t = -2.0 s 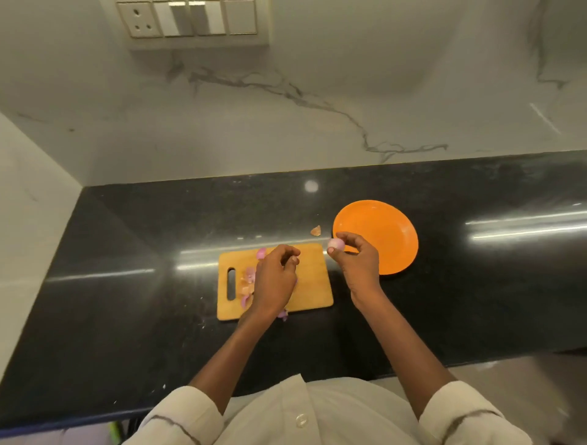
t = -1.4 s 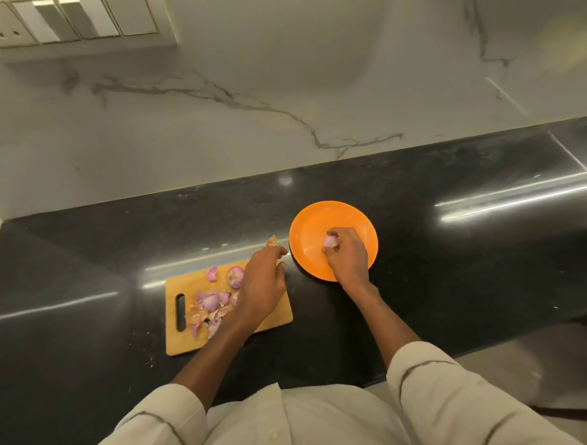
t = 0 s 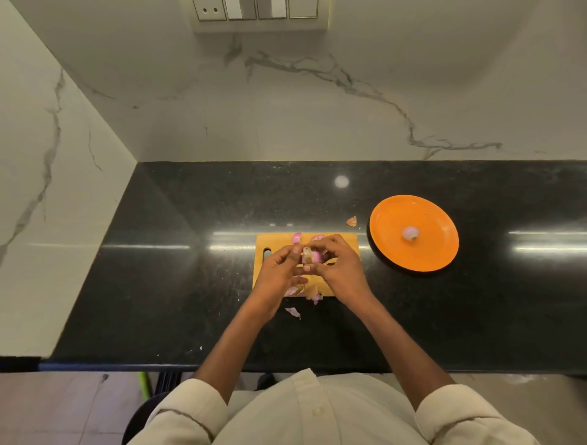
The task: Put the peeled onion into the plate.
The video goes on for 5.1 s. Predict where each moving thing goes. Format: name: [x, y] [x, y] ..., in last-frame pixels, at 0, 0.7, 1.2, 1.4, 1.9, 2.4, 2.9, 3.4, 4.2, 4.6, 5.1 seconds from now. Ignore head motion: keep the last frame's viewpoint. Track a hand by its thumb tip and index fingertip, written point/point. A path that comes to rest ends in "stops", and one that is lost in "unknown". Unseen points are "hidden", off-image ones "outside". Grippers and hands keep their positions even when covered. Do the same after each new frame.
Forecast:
small pink onion: [309, 255] [296, 250] [299, 246] [294, 248] [292, 255] [295, 257] [292, 255] [292, 256] [283, 258] stops
left hand: [298, 249]/[308, 250] [301, 256]/[295, 244] [300, 254]/[296, 239] [297, 255]/[292, 242] [282, 245]/[293, 244] [284, 245]/[298, 246] [284, 243]/[296, 241] [279, 247]/[293, 250] [271, 236]/[290, 249] [281, 238]/[288, 244] [287, 241]/[288, 243]
right hand: [304, 266]/[306, 246] [326, 266]/[309, 249] [306, 252]/[303, 236] [303, 248]/[301, 236] [302, 250]/[300, 245] [305, 254]/[306, 257] [301, 247]/[298, 242] [311, 248]/[305, 250] [294, 252]/[293, 244] [295, 248]/[293, 244] [295, 251]/[295, 249]

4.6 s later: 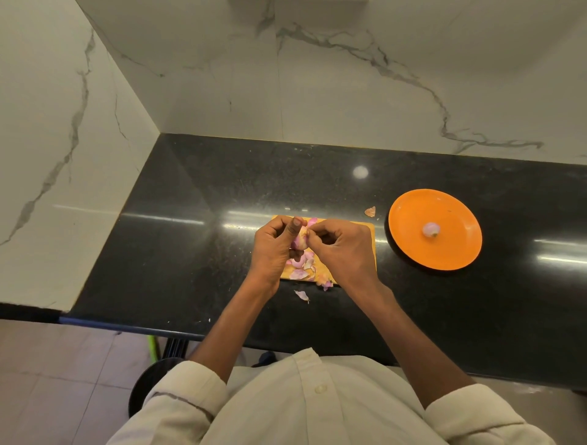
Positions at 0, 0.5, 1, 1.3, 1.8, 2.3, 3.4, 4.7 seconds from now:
small pink onion: [300, 239] [301, 241] [304, 237] [308, 237] [310, 237] [304, 230] [304, 235] [307, 229]
left hand: [298, 220]/[304, 228] [304, 224]/[304, 227] [298, 223]/[304, 226] [300, 226]/[309, 225] [298, 227]/[310, 228] [295, 228]/[307, 224] [295, 222]/[310, 228] [302, 224]/[304, 215]
right hand: [311, 232]/[309, 228] [310, 235]/[311, 233] [318, 227]/[315, 225] [319, 229]/[317, 226] [331, 231]/[325, 228] [327, 222]/[319, 221] [311, 231]/[312, 223] [319, 223]/[318, 220]

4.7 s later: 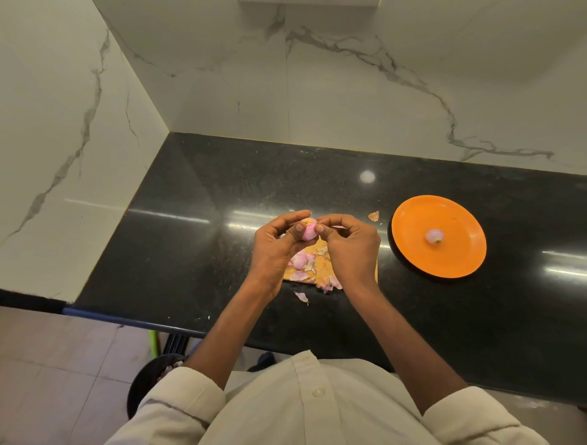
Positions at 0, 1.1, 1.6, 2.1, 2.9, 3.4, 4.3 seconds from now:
small pink onion: [308, 230] [305, 227] [315, 227] [321, 229] [309, 217] [303, 200] [311, 197]
left hand: [304, 225]/[306, 217] [298, 223]/[303, 217] [308, 223]/[311, 220] [307, 225]/[315, 224] [298, 211]/[307, 210] [294, 194]/[303, 194] [301, 197]/[310, 189]
right hand: [321, 225]/[320, 222] [320, 222]/[319, 216] [321, 222]/[325, 225] [334, 219]/[331, 217] [318, 210]/[321, 212] [311, 196]/[313, 192] [326, 192]/[323, 195]

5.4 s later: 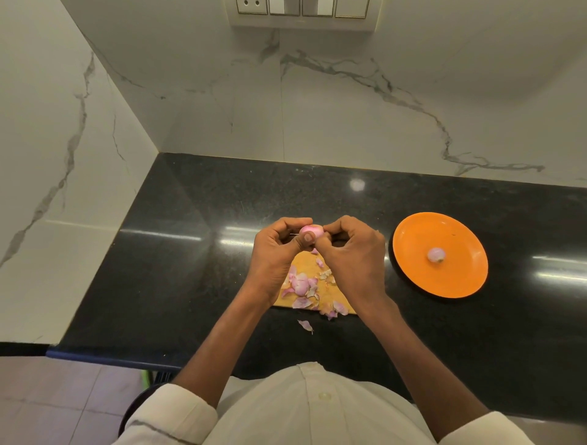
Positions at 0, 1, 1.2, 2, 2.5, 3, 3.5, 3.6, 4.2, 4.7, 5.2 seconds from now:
left hand: [312, 233]/[309, 223] [304, 230]/[305, 222] [307, 233]/[306, 224] [301, 230]/[305, 221] [302, 233]/[307, 224] [295, 232]/[301, 216] [302, 234]/[306, 216] [302, 235]/[304, 221] [310, 240]/[310, 225] [307, 239]/[306, 221] [309, 248]/[307, 229]
right hand: [316, 230]/[323, 233] [316, 232]/[319, 224] [318, 230]/[322, 224] [321, 228]/[322, 212] [317, 236]/[321, 237] [313, 231]/[315, 218] [325, 228]/[317, 227] [326, 228]/[318, 227] [334, 226]/[329, 223] [336, 237]/[327, 235] [321, 234]/[318, 223]

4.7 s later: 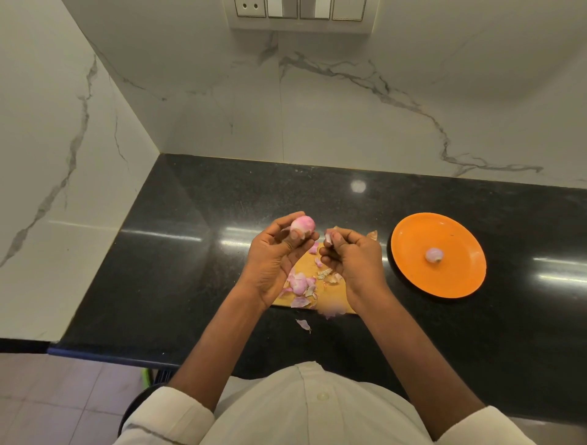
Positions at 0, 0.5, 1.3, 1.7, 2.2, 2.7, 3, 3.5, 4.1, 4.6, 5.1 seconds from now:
small pink onion: [303, 227] [303, 239] [302, 235] [303, 231] [301, 232] [300, 232] [299, 229] [298, 236] [296, 229] stops
left hand: [305, 237]/[304, 220] [307, 246]/[304, 228] [304, 244]/[297, 224] [307, 242]/[300, 220] [307, 244]/[299, 223] [303, 242]/[294, 222] [304, 242]/[293, 222] [303, 246]/[293, 228] [299, 240]/[289, 222] [300, 238]/[289, 222] [289, 233]/[288, 216]
right hand: [333, 236]/[324, 233] [319, 233]/[315, 221] [316, 233]/[316, 226] [311, 234]/[314, 229] [311, 234]/[314, 232] [319, 228]/[315, 221] [305, 233]/[308, 226] [308, 234]/[312, 231] [308, 231]/[308, 225] [315, 227]/[312, 223] [321, 218]/[316, 217]

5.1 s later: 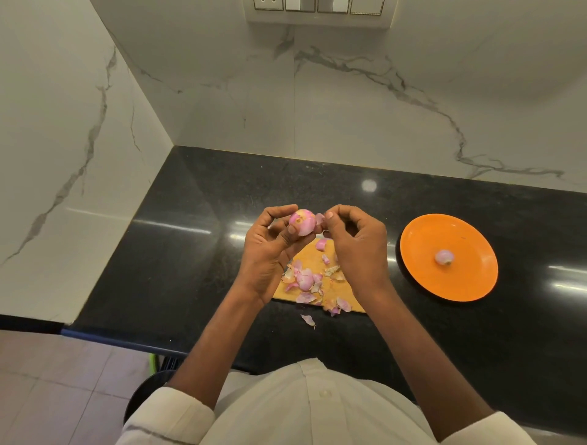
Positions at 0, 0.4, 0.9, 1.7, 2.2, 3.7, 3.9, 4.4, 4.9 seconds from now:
small pink onion: [303, 222] [309, 223] [314, 231] [307, 235] [306, 234] [313, 228] [311, 226] [313, 230] [311, 232]
left hand: [297, 227]/[297, 211] [306, 234]/[299, 215] [309, 231]/[312, 219] [301, 233]/[302, 223] [314, 233]/[306, 224] [311, 231]/[306, 218] [303, 227]/[304, 215] [302, 226]/[311, 218] [314, 237]/[308, 220]
right hand: [331, 214]/[325, 213] [312, 224]/[319, 214] [333, 218]/[328, 218] [329, 235]/[324, 229] [313, 236]/[317, 235] [332, 225]/[324, 223] [335, 227]/[325, 225] [338, 244]/[328, 241] [325, 231]/[326, 222]

